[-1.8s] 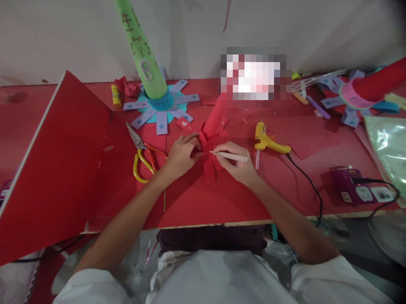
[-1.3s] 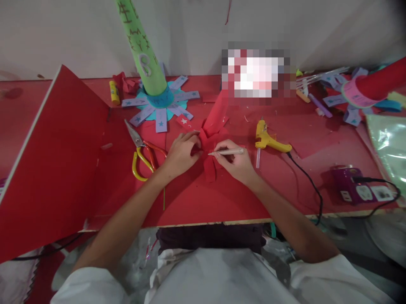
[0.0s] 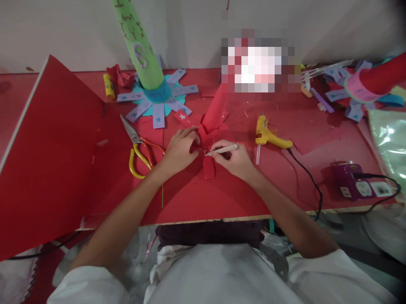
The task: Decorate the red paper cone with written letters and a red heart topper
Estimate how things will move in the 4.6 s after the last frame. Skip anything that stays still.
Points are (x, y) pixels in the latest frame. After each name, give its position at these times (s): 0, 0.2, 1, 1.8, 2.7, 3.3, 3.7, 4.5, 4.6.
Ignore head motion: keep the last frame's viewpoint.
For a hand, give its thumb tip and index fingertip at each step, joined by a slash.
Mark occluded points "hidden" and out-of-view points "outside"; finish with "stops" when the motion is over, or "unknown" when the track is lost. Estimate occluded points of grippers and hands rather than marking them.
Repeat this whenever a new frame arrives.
white marker pen: (223, 149) (224, 148) (225, 150) (223, 153) (219, 172) (232, 177) (234, 166) (224, 161) (225, 160)
left hand: (196, 149)/(198, 146) (196, 149)/(198, 146) (201, 154)/(198, 146) stops
right hand: (212, 153)/(211, 154) (213, 151)/(212, 152) (213, 154)/(213, 155) (213, 157)/(213, 160) (208, 182)/(210, 177) (223, 190)/(210, 174) (218, 164)/(211, 164) (211, 166)/(215, 166) (212, 165)/(216, 166)

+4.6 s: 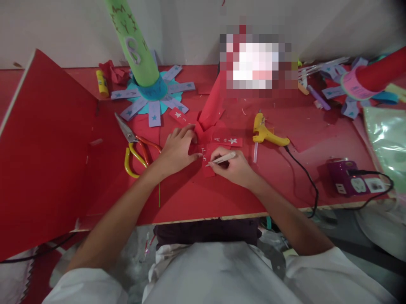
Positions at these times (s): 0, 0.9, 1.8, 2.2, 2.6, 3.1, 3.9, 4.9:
left hand: (199, 155)/(195, 143) (199, 155)/(196, 143) (199, 147)/(195, 148) (201, 161)/(200, 163) (200, 162)/(197, 164) (200, 163)/(198, 164) stops

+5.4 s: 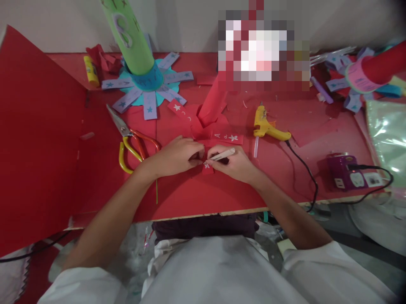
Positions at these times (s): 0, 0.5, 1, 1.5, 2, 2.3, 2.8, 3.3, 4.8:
right hand: (205, 161)/(209, 163) (211, 158)/(214, 160) (212, 158)/(215, 160) (212, 155)/(216, 158) (208, 158)/(212, 160) (209, 156)/(212, 158) (210, 157)/(213, 159) (209, 157)/(212, 159) (213, 161)/(215, 164)

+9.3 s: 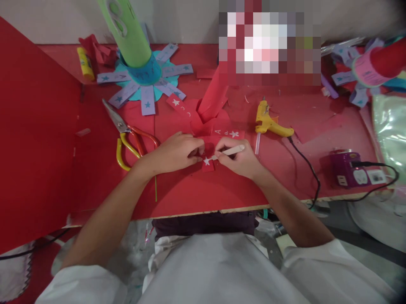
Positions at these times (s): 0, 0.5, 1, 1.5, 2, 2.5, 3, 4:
right hand: (216, 154)/(218, 159) (211, 157)/(213, 160) (211, 158)/(212, 160) (210, 158)/(211, 160) stops

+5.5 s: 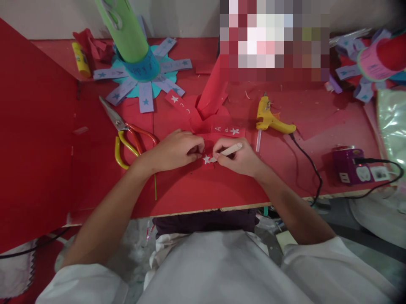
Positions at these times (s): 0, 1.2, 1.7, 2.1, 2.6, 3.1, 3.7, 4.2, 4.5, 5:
white marker pen: (228, 152) (228, 151) (229, 151) (229, 151) (230, 148) (228, 153) (226, 154) (230, 147) (238, 143) (238, 130)
left hand: (195, 154)/(198, 156) (194, 154)/(198, 155) (194, 154)/(198, 155) (195, 154)/(198, 155) (195, 153)/(198, 155) (196, 154)/(199, 155) (196, 154)/(199, 155) (193, 146)/(199, 145) (188, 124)/(190, 114) (191, 128)/(193, 104)
right hand: (214, 156)/(215, 160) (218, 156)/(217, 160) (217, 157)/(216, 161) (218, 156)/(218, 159) (218, 150)/(219, 153) (213, 157)/(215, 160) (212, 159)/(213, 162) (216, 147)/(218, 151) (223, 139)/(224, 145) (226, 128)/(220, 114)

